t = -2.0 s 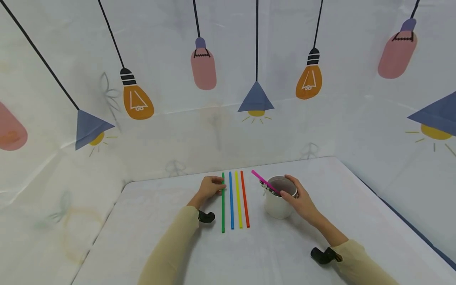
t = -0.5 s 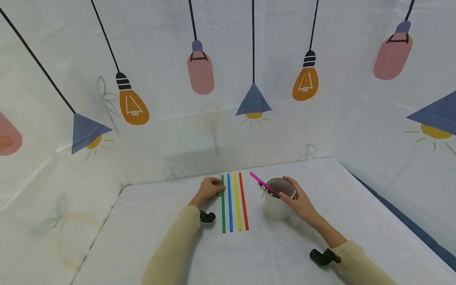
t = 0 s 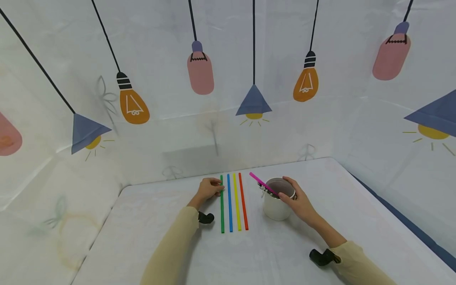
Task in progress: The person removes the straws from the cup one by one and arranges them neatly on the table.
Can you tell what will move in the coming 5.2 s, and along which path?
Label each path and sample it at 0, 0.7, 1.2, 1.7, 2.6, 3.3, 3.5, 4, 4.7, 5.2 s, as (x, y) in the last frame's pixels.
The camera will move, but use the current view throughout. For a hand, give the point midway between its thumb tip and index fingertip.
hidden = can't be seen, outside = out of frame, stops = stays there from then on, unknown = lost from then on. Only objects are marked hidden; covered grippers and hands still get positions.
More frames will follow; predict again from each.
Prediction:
pink straw: (269, 188) (269, 188) (269, 188) (269, 188) (268, 188) (263, 186) (258, 183) (228, 167) (200, 194) (193, 210)
left hand: (223, 186) (224, 183) (235, 179) (249, 178) (263, 185) (251, 181) (242, 174) (208, 160) (190, 170) (189, 184)

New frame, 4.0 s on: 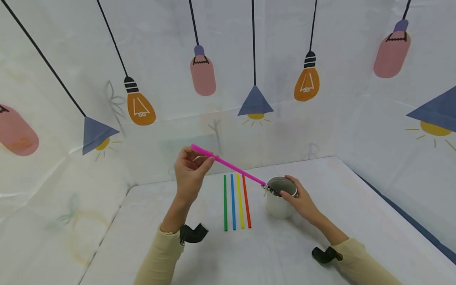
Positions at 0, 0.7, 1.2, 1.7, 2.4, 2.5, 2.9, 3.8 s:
pink straw: (229, 165) (203, 192) (196, 209) (202, 210) (213, 205) (214, 204) (215, 203) (218, 202)
left hand: (209, 157) (193, 168) (192, 183) (201, 185) (213, 182) (215, 183) (217, 183) (219, 184)

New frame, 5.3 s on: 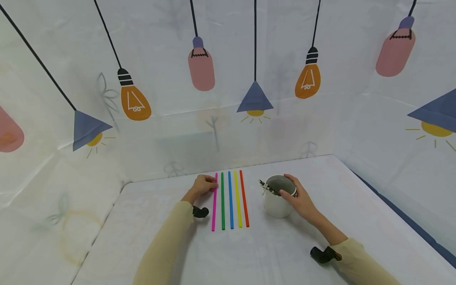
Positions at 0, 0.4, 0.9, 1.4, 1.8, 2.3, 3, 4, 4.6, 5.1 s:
left hand: (217, 184) (217, 184) (216, 185) (216, 182) (227, 179) (250, 189) (260, 183) (254, 172) (246, 169) (260, 184)

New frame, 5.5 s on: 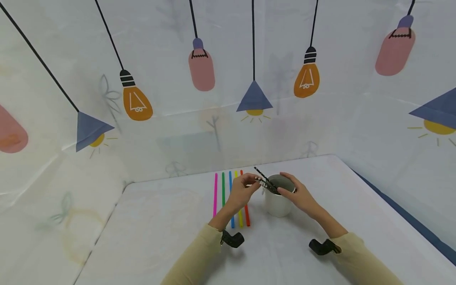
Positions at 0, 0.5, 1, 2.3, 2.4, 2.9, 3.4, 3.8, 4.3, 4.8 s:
black and white striped straw: (269, 187) (251, 173) (213, 161) (195, 184) (196, 184) (201, 191) (204, 196) (206, 196) stops
left hand: (262, 183) (239, 165) (204, 148) (193, 171) (194, 172) (201, 179) (206, 185) (208, 186) stops

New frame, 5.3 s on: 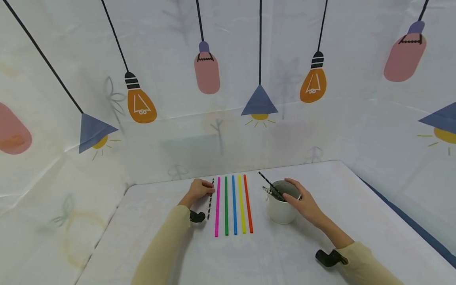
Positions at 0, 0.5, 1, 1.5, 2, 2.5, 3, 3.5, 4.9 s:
black patterned straw: (272, 186) (272, 186) (272, 186) (272, 186) (272, 186) (272, 186) (274, 186) (271, 183) (222, 184)
left hand: (214, 190) (214, 189) (214, 190) (213, 187) (229, 181) (255, 180) (269, 180) (264, 177) (222, 167)

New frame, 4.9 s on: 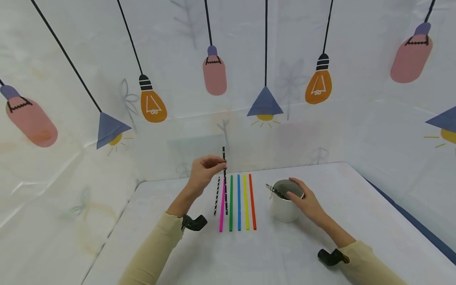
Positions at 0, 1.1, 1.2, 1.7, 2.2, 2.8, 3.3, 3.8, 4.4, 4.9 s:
black patterned straw: (225, 180) (208, 193) (208, 193) (208, 194) (211, 195) stops
left hand: (225, 164) (210, 178) (210, 179) (209, 181) (213, 183) (213, 184) stops

